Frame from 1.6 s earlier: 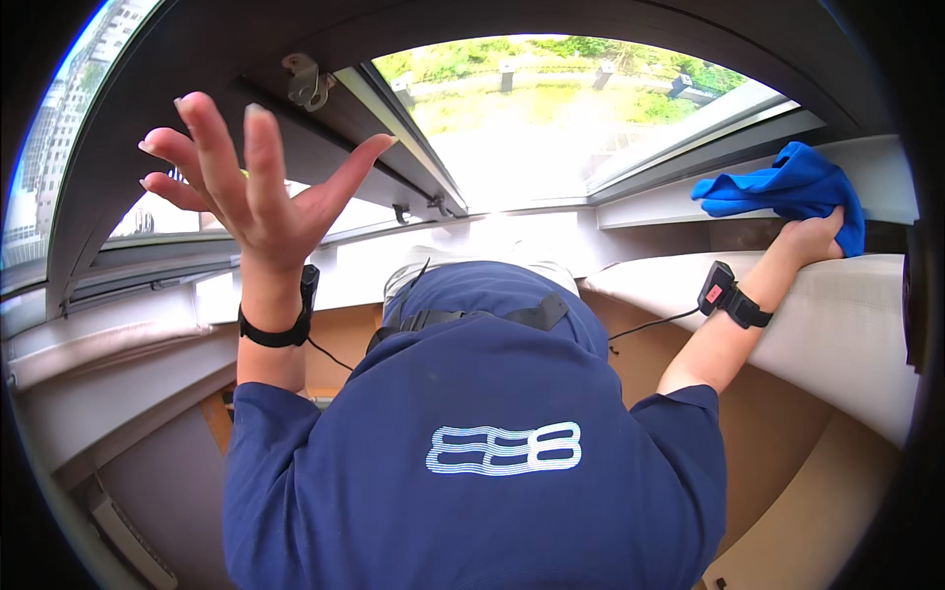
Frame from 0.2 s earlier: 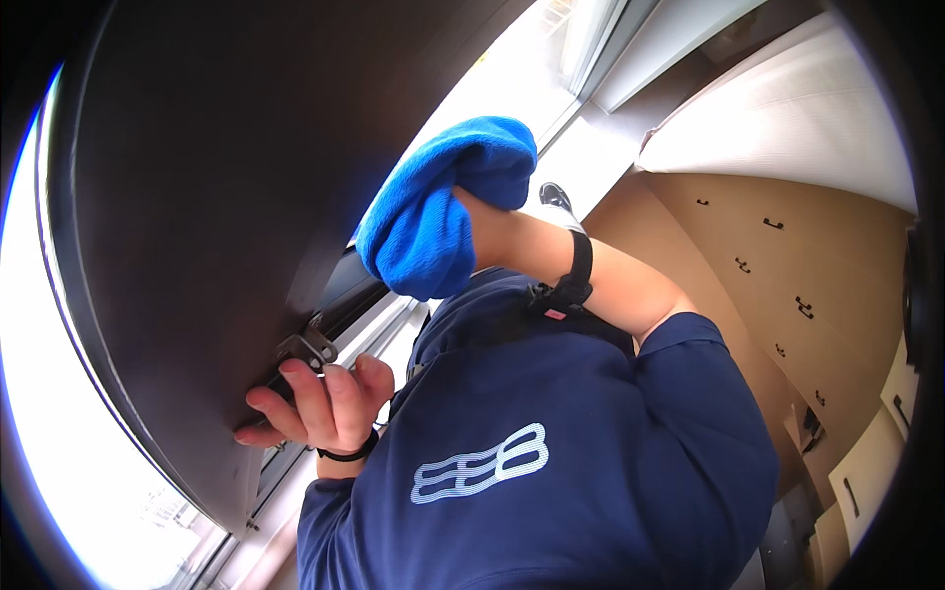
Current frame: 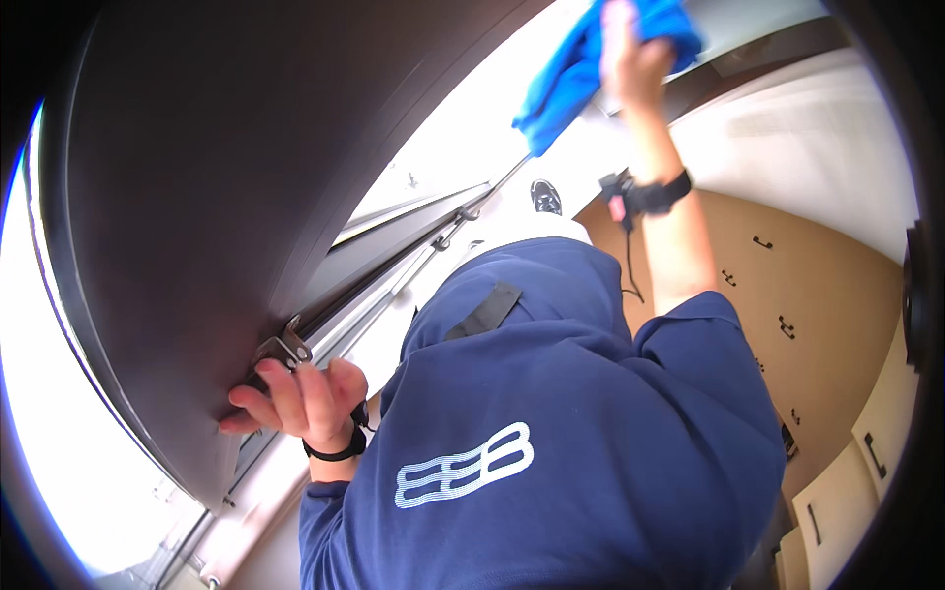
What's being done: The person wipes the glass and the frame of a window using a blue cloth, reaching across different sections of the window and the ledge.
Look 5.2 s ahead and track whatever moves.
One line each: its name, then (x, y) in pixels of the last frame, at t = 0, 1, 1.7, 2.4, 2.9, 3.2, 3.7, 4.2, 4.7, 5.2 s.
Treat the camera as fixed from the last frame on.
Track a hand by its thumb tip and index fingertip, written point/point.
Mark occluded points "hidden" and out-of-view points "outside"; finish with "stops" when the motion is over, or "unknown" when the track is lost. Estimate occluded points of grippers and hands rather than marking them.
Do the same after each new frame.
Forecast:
blue cloth: (588, 62) (537, 102) (549, 145) (578, 112) (567, 114) (557, 144) (599, 156) (609, 127) (613, 78) (622, 70)
left hand: (329, 362)/(291, 354) (522, 232)/(531, 180) (516, 172)/(552, 121) (542, 174)/(563, 148) (540, 195)/(533, 163) (511, 175)/(509, 170) (651, 261)/(661, 240) (546, 169)/(555, 122) (464, 185)/(472, 144) (443, 159)/(459, 114)
right hand: (562, 41)/(567, 34) (506, 164)/(499, 152) (577, 155)/(565, 164) (576, 141)/(551, 95) (556, 170)/(548, 113) (611, 147)/(606, 116) (577, 162)/(545, 140) (589, 119)/(582, 110) (615, 37)/(610, 35) (640, 5)/(650, 26)

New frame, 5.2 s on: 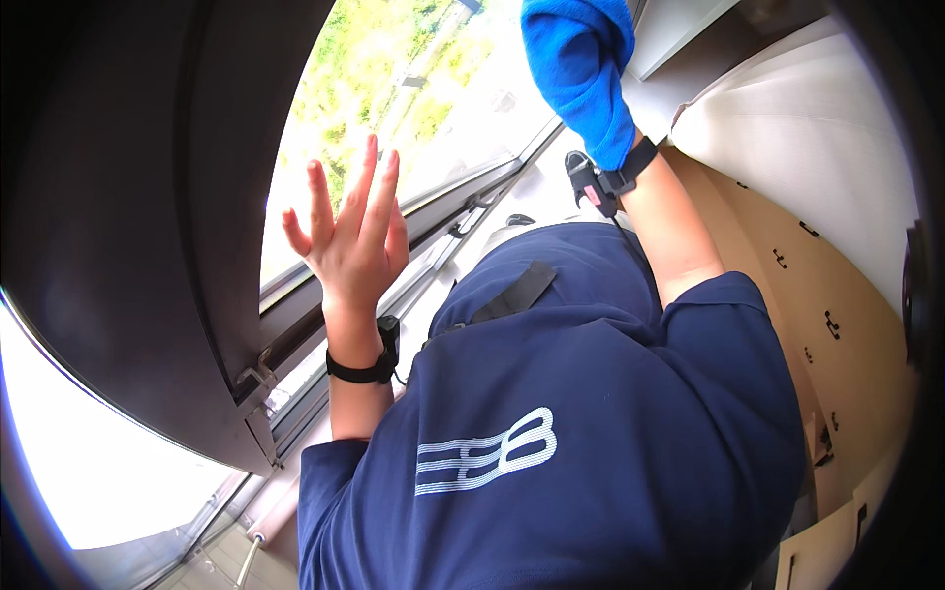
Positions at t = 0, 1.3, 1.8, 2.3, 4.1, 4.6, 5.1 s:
blue cloth: (580, 66) (548, 120) (482, 127) (467, 156) (463, 187) (603, 25) (526, 162)
left hand: (388, 196)/(394, 153) (380, 270)/(378, 242) (372, 282)/(370, 257) (374, 262)/(375, 244) (392, 275)/(375, 251) (392, 248)/(379, 224) (394, 256)/(382, 228)
right hand: outside/(611, 4) (579, 24)/outside (442, 123)/(428, 77) (446, 162)/(422, 134) (467, 174)/(443, 139) (613, 2)/(611, 7) (505, 152)/(528, 148)

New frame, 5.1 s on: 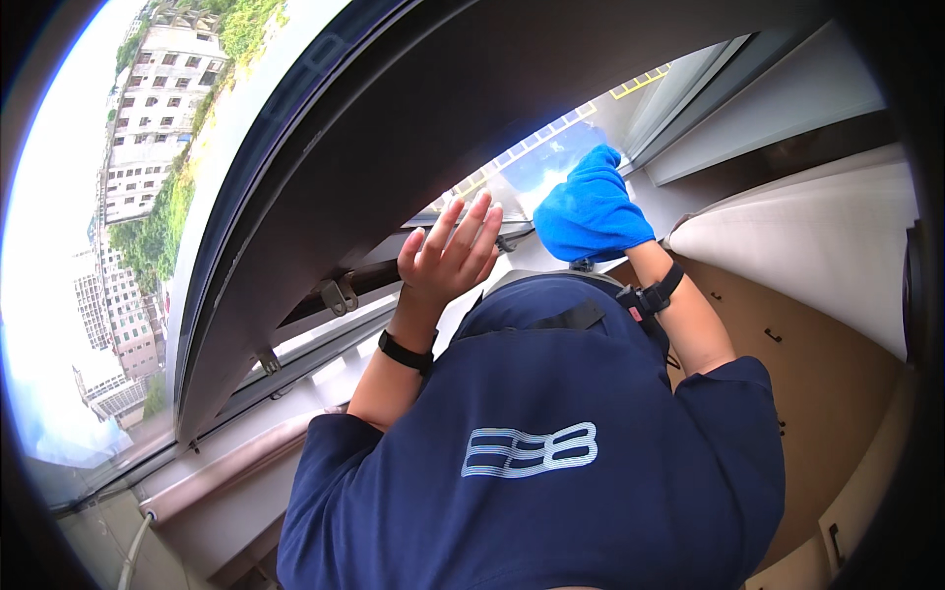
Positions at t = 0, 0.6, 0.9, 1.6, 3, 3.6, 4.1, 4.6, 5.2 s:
blue cloth: (591, 211) (596, 191) (555, 205) (527, 230) (638, 132) (607, 150) (529, 189) (645, 117) (525, 184)
left hand: (490, 241)/(494, 210) (490, 231)/(496, 208) (514, 251)/(492, 222) (516, 270)/(508, 265) (677, 96)/(681, 99) (587, 153)/(591, 144) (558, 138)/(562, 143) (689, 107)/(685, 104) (497, 217)/(495, 214)
right hand: (576, 197)/(597, 200) (561, 203)/(568, 202) (524, 241)/(507, 244) (563, 204)/(540, 212) (595, 127)/(554, 127) (635, 133)/(600, 116) (639, 117)/(607, 107) (654, 123)/(622, 122) (614, 97)/(580, 104)

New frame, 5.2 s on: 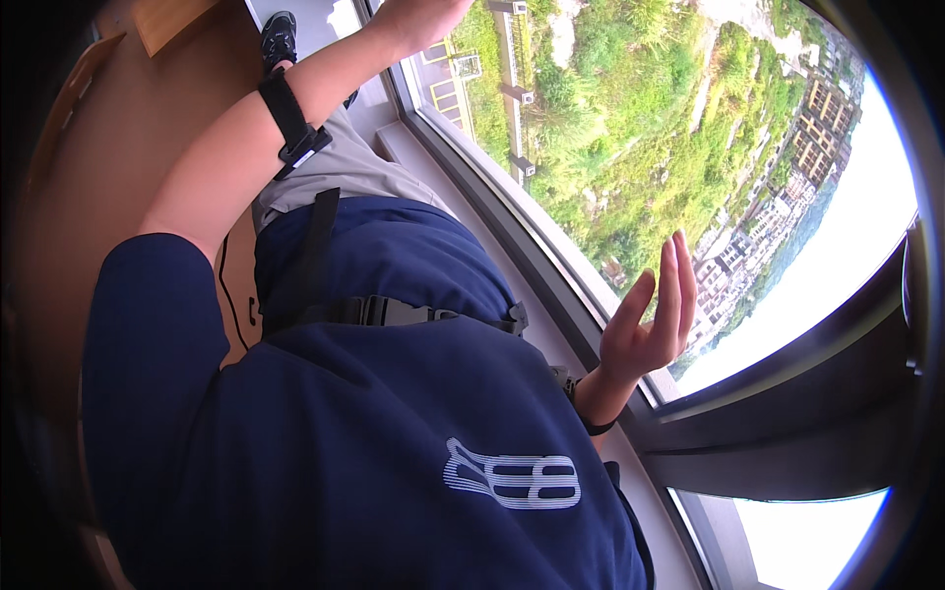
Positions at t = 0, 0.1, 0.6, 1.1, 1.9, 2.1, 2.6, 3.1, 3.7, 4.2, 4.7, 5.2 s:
blue cloth: (497, 26) outside outside (446, 126) outside outside (461, 38) (456, 143) (429, 129) (427, 10) (421, 55) (411, 110)
left hand: outside outside outside (477, 179)/(470, 180) outside outside (475, 59)/(470, 69) (476, 173)/(475, 180) (462, 169)/(461, 168) (466, 27)/(465, 36) (454, 84)/(452, 94) (446, 120)/(445, 130)
right hand: (650, 274)/(666, 241) (659, 255)/(681, 219) (731, 131)/(765, 114) (748, 110)/(771, 91) (736, 112)/(748, 92) (640, 93)/(625, 58) (519, 47)/(512, 38) (524, 51)/(516, 44) (543, 92)/(534, 86) (528, 67)/(520, 64) (522, 67)/(513, 65) (527, 75)/(513, 74)

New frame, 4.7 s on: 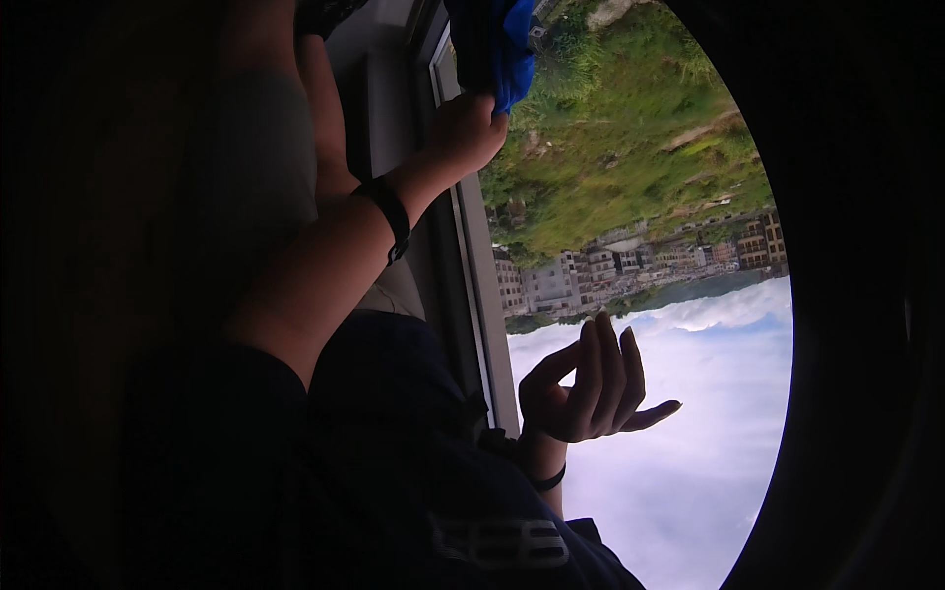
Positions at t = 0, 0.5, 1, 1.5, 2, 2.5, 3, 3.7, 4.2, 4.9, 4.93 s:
blue cloth: (495, 47) (428, 82) (437, 60) (448, 35) (396, 104) (447, 44) (446, 39) (478, 12) (312, 64) (127, 211) (125, 234)
left hand: (503, 119)/(491, 126) (459, 124)/(451, 131) (585, 13)/outside (449, 100)/(450, 94) (412, 157)/(409, 160) (483, 78)/(479, 62) (441, 112)/(440, 104) (491, 45)/(505, 39) (271, 80)/(299, 57) (133, 266)/(126, 225) (120, 272)/(112, 229)
right hand: (596, 340)/(592, 324) (591, 344)/(582, 328) (605, 342)/(599, 328) (465, 266)/(475, 216) (439, 284)/(466, 230) (446, 281)/(469, 231) (437, 288)/(462, 235) (438, 267)/(457, 225) (432, 251)/(460, 208) (436, 270)/(496, 203) (434, 277)/(493, 206)

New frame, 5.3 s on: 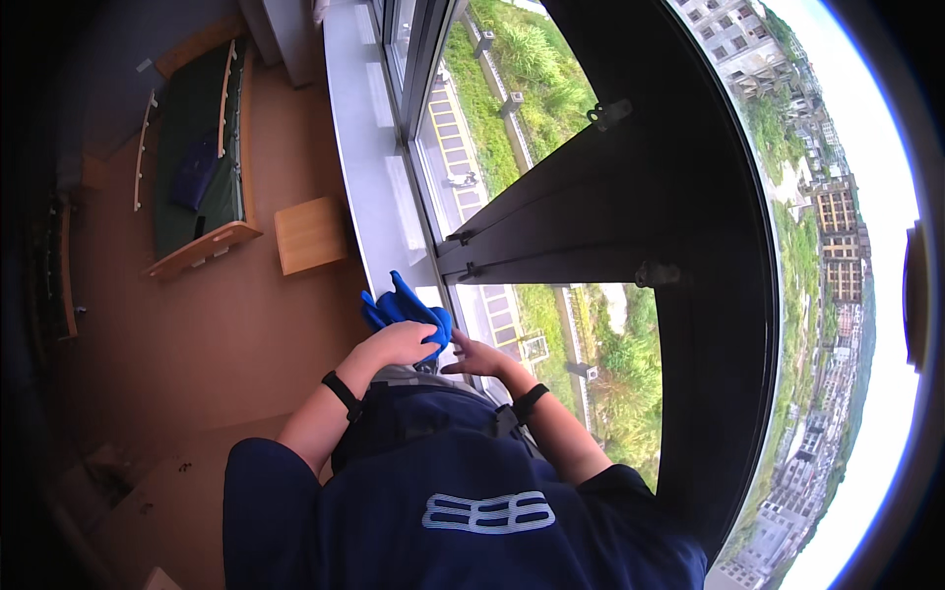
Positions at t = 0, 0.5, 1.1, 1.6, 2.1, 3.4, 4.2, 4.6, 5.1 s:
blue cloth: (408, 313) (511, 344) (574, 379) (614, 468) (633, 515) (598, 521) (621, 527) (587, 526) (600, 550)
left hand: (439, 344)/(431, 340) (516, 351)/(502, 338) (569, 421)/(581, 410) (602, 447)/(611, 448) (604, 486)/(609, 487) (592, 489)/(610, 502) (621, 507)/(638, 507) (545, 547)/(571, 566) (530, 546)/(553, 569)
right hand: (449, 369)/(445, 332) (500, 359)/(497, 343) (531, 384)/(542, 340) (584, 507)/(571, 504) (630, 562)/(619, 543) (570, 501)/(583, 490) outside/(611, 584) (542, 509)/(580, 485) (577, 538)/(613, 535)

